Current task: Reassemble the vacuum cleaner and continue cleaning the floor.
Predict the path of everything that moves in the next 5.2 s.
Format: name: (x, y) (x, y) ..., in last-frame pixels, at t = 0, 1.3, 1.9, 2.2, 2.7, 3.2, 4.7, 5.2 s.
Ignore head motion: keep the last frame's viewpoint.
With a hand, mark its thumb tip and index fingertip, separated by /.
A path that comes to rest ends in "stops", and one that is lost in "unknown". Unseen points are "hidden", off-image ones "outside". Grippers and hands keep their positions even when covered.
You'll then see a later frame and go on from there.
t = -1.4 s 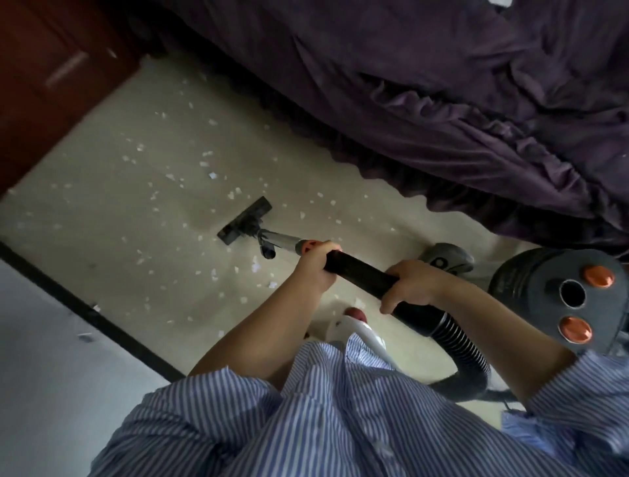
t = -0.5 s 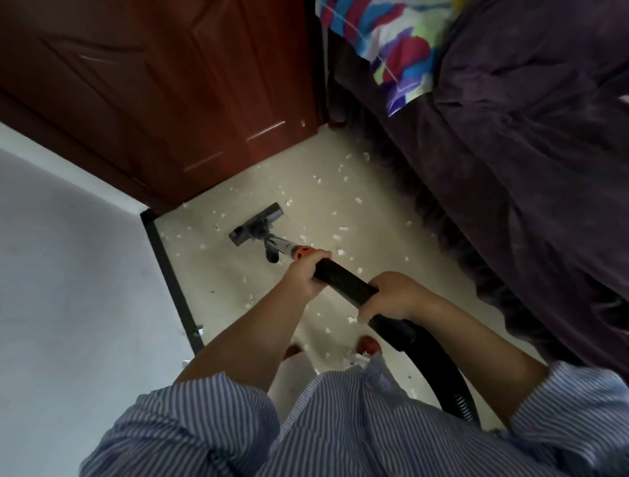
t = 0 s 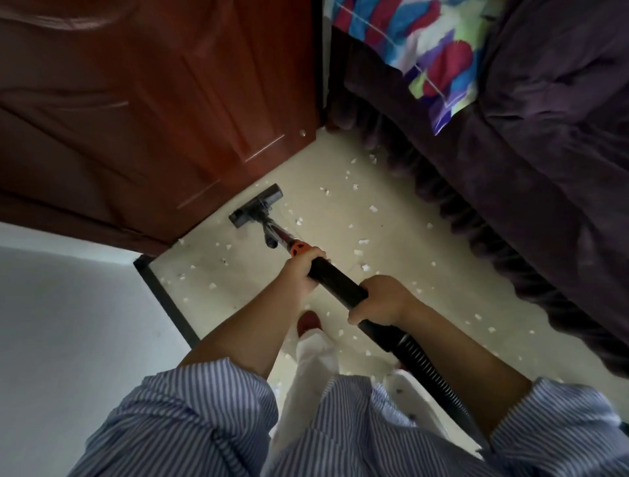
vacuum wand with floor nozzle and hose: (322, 271) (293, 241) (374, 300) (406, 336) (391, 342) (375, 348) (478, 425) (476, 374)
left hand: (324, 258)/(320, 258) (299, 236)/(296, 233) (373, 288)/(375, 289) (404, 323)/(408, 324) (382, 318)/(385, 323) (372, 331)/(382, 338) (453, 392)/(461, 403) (446, 335)/(457, 340)
right hand: (347, 320)/(360, 313) (306, 276)/(316, 265) (395, 349)/(403, 337) (435, 396)/(441, 381) (421, 401)/(442, 392) (395, 403)/(405, 389) outside (527, 465)/(530, 429)

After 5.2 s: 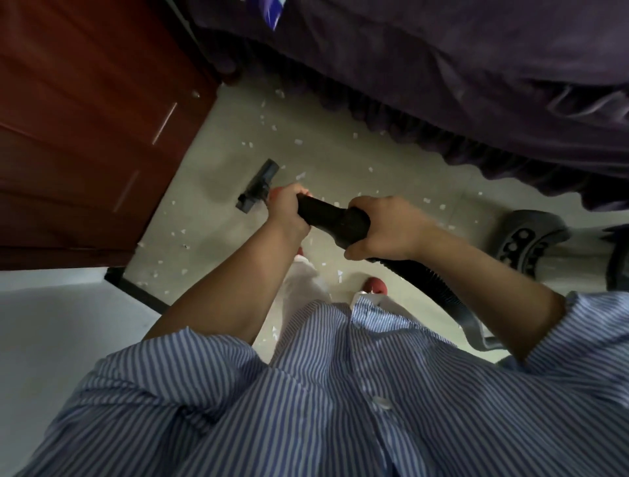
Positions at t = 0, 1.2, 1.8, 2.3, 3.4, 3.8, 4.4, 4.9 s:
vacuum wand with floor nozzle and hose: (311, 209) (248, 95) (243, 159) (296, 186) (345, 255) (269, 247) (118, 266) (91, 259)
left hand: (304, 197)/(301, 193) (259, 94)/(252, 86) (252, 151)/(245, 148) (299, 175)/(293, 174) (348, 240)/(342, 241) (274, 232)/(264, 235) (135, 251)/(119, 255) (106, 247)/(90, 250)
right hand: (340, 253)/(345, 228) (247, 124)/(266, 112) (246, 192)/(264, 175) (305, 224)/(321, 200) (364, 307)/(378, 273) (287, 291)/(297, 256) (132, 305)/(142, 273) (99, 286)/(108, 259)

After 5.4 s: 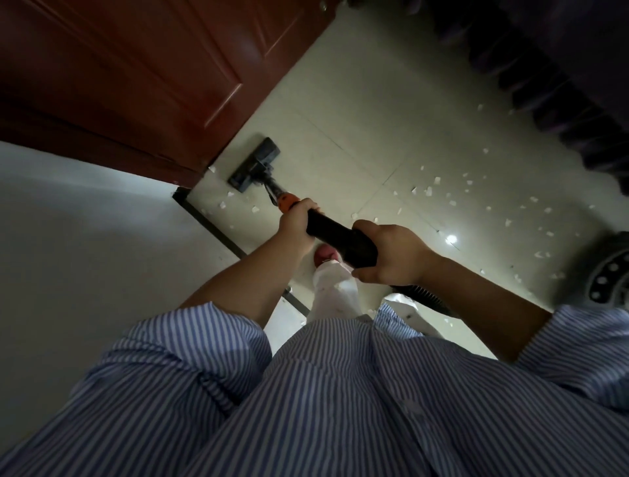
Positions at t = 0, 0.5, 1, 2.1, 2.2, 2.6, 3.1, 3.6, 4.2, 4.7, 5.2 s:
vacuum wand with floor nozzle and hose: (318, 224) (379, 299) (404, 324) (237, 222) (238, 222) (240, 226) (265, 269) (310, 308) (257, 266) (259, 259) (285, 268)
left hand: (316, 210)/(311, 211) (371, 273)/(371, 281) (388, 285)/(395, 295) (243, 209)/(235, 210) (244, 210)/(235, 210) (243, 216)/(236, 216) (264, 252)/(258, 256) (304, 281)/(300, 288) (256, 247)/(254, 249) (259, 243)/(254, 244) (285, 252)/(282, 256)
right hand: (350, 268)/(351, 235) (422, 352)/(418, 309) (453, 395)/(453, 350) (264, 257)/(264, 224) (264, 255)/(264, 225) (264, 259)/(263, 229) (291, 310)/(291, 277) (352, 368)/(342, 319) (282, 311)/(285, 269) (281, 297)/(281, 257) (315, 307)/(309, 265)

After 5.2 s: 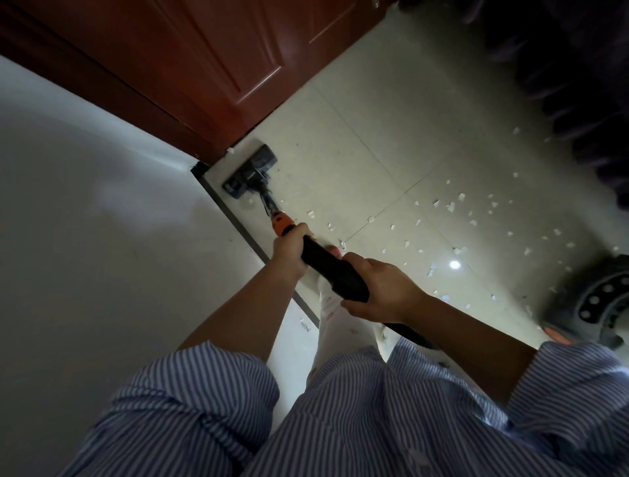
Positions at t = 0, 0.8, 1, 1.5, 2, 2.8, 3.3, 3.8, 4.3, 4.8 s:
vacuum wand with floor nozzle and hose: (312, 252) (320, 258) (320, 252) (349, 277) (354, 249) (344, 258) (353, 255) (388, 295) (393, 268) (379, 284)
left hand: (312, 236)/(309, 238) (317, 239)/(313, 243) (317, 236)/(314, 238) (347, 260)/(345, 263) (351, 231)/(352, 232) (346, 248)/(342, 244) (358, 244)/(354, 245) (391, 278)/(387, 281) (393, 248)/(385, 252) (380, 268)/(372, 266)
right hand: (339, 296)/(338, 251) (361, 310)/(349, 261) (354, 294)/(347, 250) (394, 324)/(385, 284) (405, 293)/(393, 255) (381, 306)/(376, 269) (391, 293)/(386, 266) (437, 345)/(431, 314) (445, 325)/(452, 304) (429, 336)/(436, 328)

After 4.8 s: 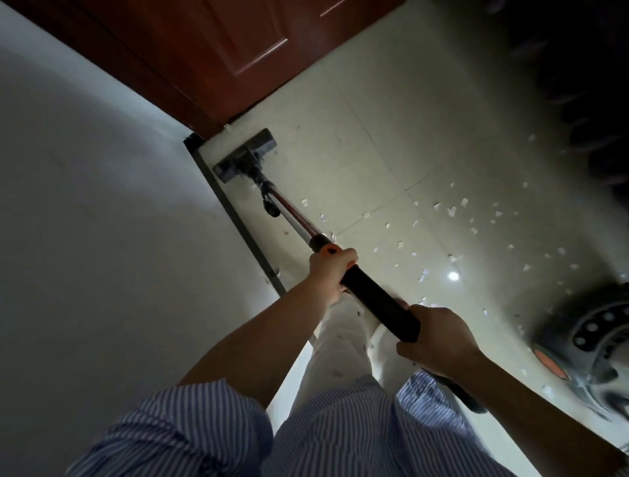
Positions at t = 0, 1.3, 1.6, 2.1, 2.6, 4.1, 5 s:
vacuum wand with floor nozzle and hose: (350, 276) (269, 215) (271, 223) (280, 225) (261, 210) (258, 230) (321, 276)
left hand: (355, 260)/(347, 257) (280, 196)/(276, 201) (283, 204)/(279, 210) (289, 203)/(284, 204) (270, 188)/(269, 191) (264, 210)/(263, 212) (321, 249)/(312, 247)
right hand: (396, 341)/(405, 333) (277, 263)/(288, 252) (282, 272)/(292, 261) (298, 279)/(309, 266) (279, 258)/(290, 245) (280, 274)/(291, 258) (357, 336)/(366, 318)

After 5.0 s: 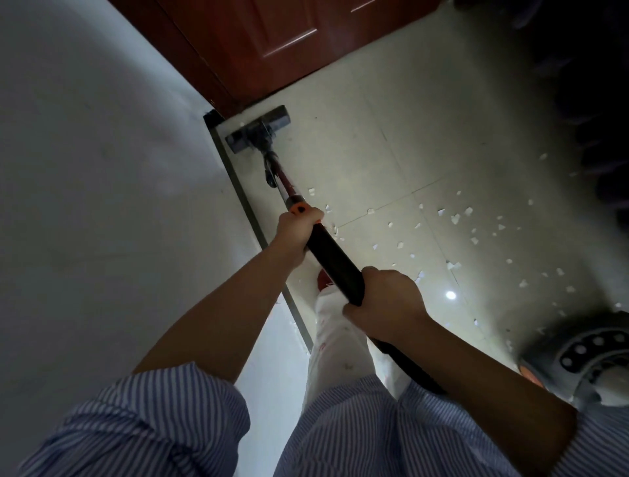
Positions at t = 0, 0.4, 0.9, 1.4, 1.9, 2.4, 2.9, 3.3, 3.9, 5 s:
vacuum wand with floor nozzle and hose: (318, 239) (272, 188) (266, 193) (313, 225) (328, 244) (390, 292) (467, 376) outside (421, 470) outside
left hand: (322, 216)/(314, 217) (278, 172)/(275, 171) (272, 178)/(269, 182) (319, 208)/(317, 210) (328, 221)/(326, 224) (382, 266)/(380, 271) (448, 332)/(451, 341) (465, 424)/(469, 444) (409, 408)/(411, 425) outside
right hand: (344, 294)/(355, 279) (286, 228)/(300, 219) (277, 232)/(291, 221) (335, 276)/(351, 262) (355, 299)/(365, 282) (425, 352)/(456, 348) (517, 466)/(564, 475) outside outside outside

